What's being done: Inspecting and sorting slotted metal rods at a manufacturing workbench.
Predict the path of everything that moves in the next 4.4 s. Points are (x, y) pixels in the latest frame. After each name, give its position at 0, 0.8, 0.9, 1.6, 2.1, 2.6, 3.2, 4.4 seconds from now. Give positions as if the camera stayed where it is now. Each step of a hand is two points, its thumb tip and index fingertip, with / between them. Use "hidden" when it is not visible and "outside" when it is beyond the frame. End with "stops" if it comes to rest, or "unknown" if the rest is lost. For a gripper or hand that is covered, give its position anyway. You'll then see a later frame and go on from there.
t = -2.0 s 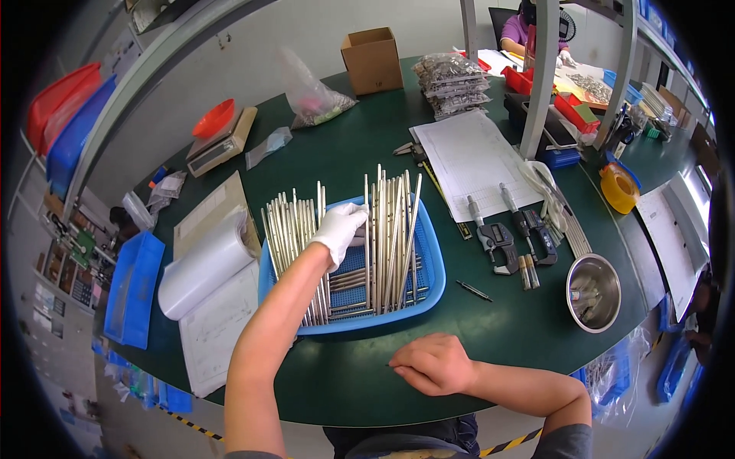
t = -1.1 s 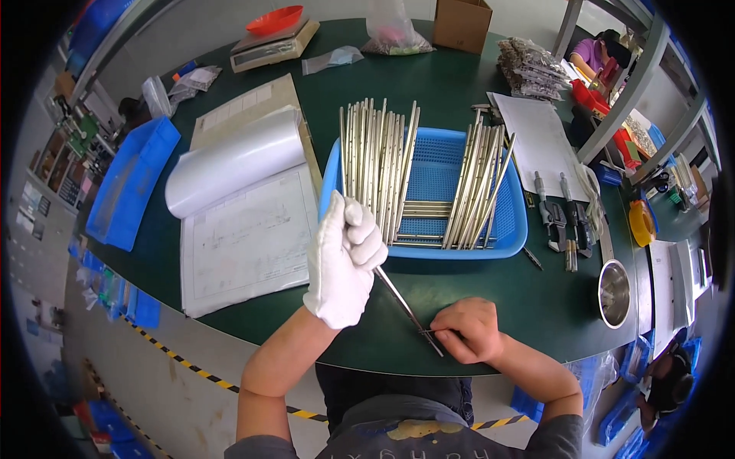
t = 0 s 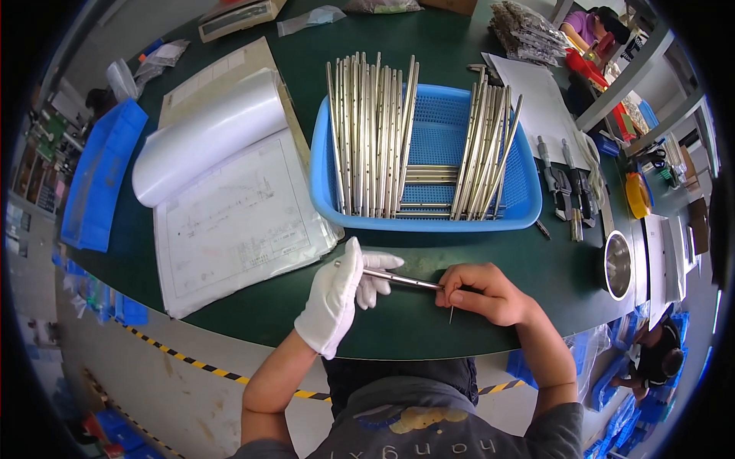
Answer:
slotted metal rod: (413, 282) (403, 301) (402, 301) (408, 304) stops
thin metal gauge pin: (451, 313) (395, 302) (398, 302) (411, 302) (420, 304) (420, 309) (459, 305) (467, 299)
left hand: (350, 238)/(397, 268) (352, 279)/(394, 296) (353, 279)/(394, 296) (354, 279)/(392, 300) (350, 280)/(389, 299) unknown
right hand: (452, 297)/(451, 300) (414, 304)/(409, 298) (411, 307)/(404, 304) (430, 303)/(427, 299) (437, 306)/(439, 301) (431, 310)/(437, 308) (469, 301)/(474, 299) (476, 298)/(480, 298)

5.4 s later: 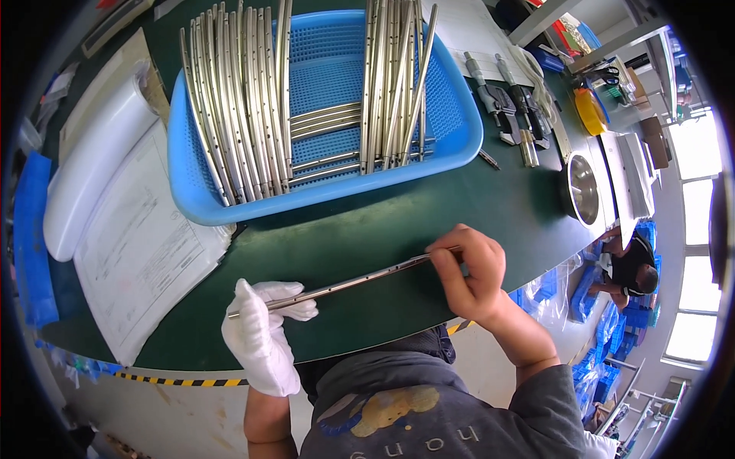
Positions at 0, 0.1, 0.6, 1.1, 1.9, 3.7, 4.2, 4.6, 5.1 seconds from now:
slotted metal rod: (343, 285) (345, 284) (345, 282) (355, 282) (359, 294) (359, 284) stops
thin metal gauge pin: (425, 255) (434, 254) (419, 265) (440, 249) hidden (435, 256) stops
left hand: (233, 288)/(288, 292) (233, 287)/(287, 292) (229, 285)/(282, 291) (232, 293)/(284, 295) (261, 311)/(282, 313) (249, 294)/(285, 302) unknown
right hand: (428, 258)/(432, 257) (444, 252)/(445, 252) (434, 264)/(437, 261) (445, 247)/(446, 249) (441, 259)/(443, 258) (445, 250)/(445, 252) (448, 258)/(452, 257) (445, 268)/(455, 271) (442, 262)/(453, 269)

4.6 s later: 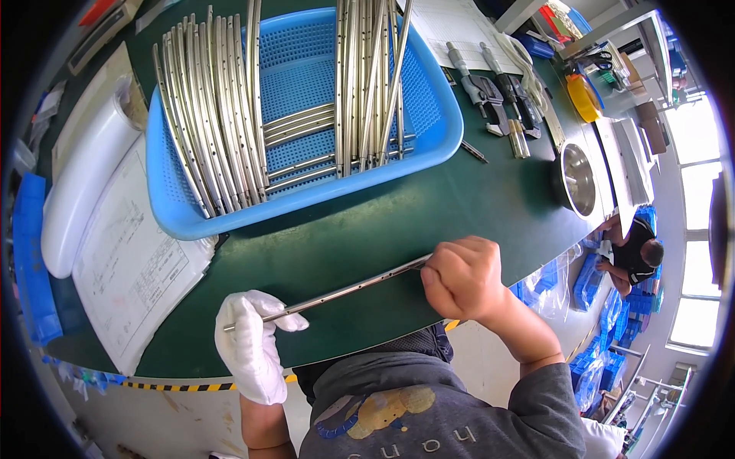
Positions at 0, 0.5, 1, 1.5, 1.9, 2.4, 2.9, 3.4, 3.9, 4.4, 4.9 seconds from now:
slotted metal rod: (341, 291) (337, 289) (334, 291) (331, 291) (331, 289) (328, 288) (324, 288) stops
thin metal gauge pin: (419, 267) (420, 263) (399, 274) (395, 277) (392, 271) (389, 269) (400, 262) (370, 277) (375, 273) (348, 290) (341, 291)
left hand: (233, 304)/(268, 310) (237, 299)/(269, 309) (241, 299)/(271, 310) (242, 300)/(274, 308) (242, 299)/(275, 306) (240, 296)/(274, 305) (239, 293)/(273, 303) (243, 295)/(275, 304) (245, 293)/(277, 303) (252, 293)/(282, 301) (255, 294)/(287, 301)
right hand: (432, 269)/(442, 272) (428, 263)/(440, 270) (405, 275)/(420, 278) (400, 281)/(420, 285) (400, 277)/(420, 281) (401, 275)/(408, 268) (410, 263)/(413, 258) (385, 276)/(386, 272) (389, 279)/(393, 276) (365, 287)/(371, 285) (358, 293)/(359, 288)

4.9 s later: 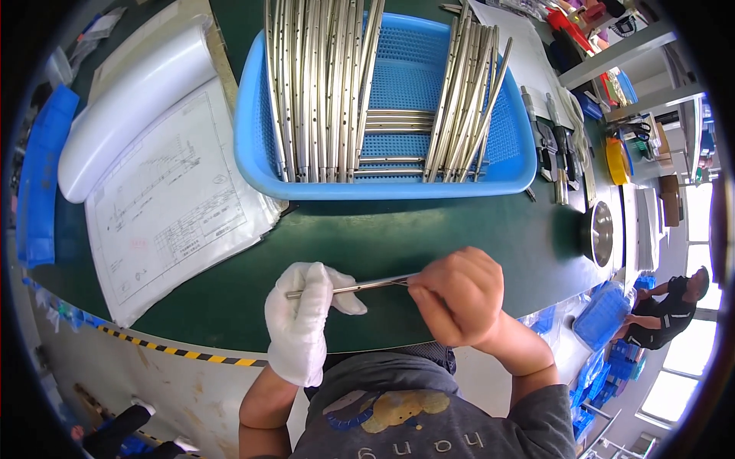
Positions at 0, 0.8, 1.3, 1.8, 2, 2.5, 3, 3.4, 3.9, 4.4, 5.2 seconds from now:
slotted metal rod: (385, 281) (377, 288) (387, 284) (211, 181) (210, 57) (259, 85) hidden hidden hidden hidden hidden
slotted metal rod: hidden hidden hidden hidden hidden hidden (388, 90) (388, 62) (364, 258) (381, 277) (387, 285)
thin metal gauge pin: (403, 285) (371, 293) (363, 295) (527, 197) (520, 205) (503, 226) hidden hidden hidden hidden (461, 281)
left hand: (317, 270)/(343, 285) (301, 270)/(348, 287) (306, 269)/(346, 286) unknown
right hand: (416, 289)/(424, 285) (388, 294)/(393, 291) (379, 302)/(387, 300) (532, 204)/(538, 205) (517, 206)/(525, 210) (508, 225)/(517, 231) (486, 219)/(494, 219) (488, 212)/(494, 212) (516, 233)/(504, 230) (460, 287)/(474, 291) (468, 281)/(480, 288)

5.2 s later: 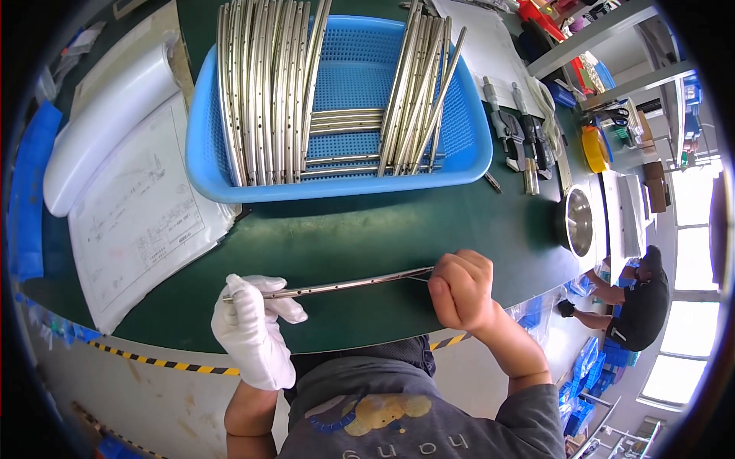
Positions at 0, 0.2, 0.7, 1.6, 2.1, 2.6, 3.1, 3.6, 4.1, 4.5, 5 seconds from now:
slotted metal rod: (339, 286) (338, 287) (337, 288) (334, 287) (331, 287) (333, 287) (333, 286) (333, 287) (335, 285) (333, 285) (322, 287)
thin metal gauge pin: (421, 279) (426, 275) (417, 279) (403, 284) (386, 284) (389, 279) (361, 287) (360, 289) (345, 290) (342, 297) (332, 296)
left hand: (226, 281)/(269, 287) (228, 280)/(269, 286) (227, 282)/(268, 288) (239, 281)/(278, 288) (242, 282)/(279, 288) (253, 281)/(289, 287) (257, 281)/(293, 287) (259, 279)/(295, 286) (268, 276)/(301, 283) (269, 277)/(302, 284) (231, 284)/(302, 282)
right hand: (429, 279)/(442, 285) (433, 273)/(447, 279) (422, 277)/(438, 284) (411, 278)/(428, 284) (394, 285)/(415, 291) (393, 277)/(416, 285) (376, 285)/(391, 295) (370, 290)/(395, 302) (356, 289)/(382, 299) (348, 296)/(370, 306) (338, 299)/(363, 303)

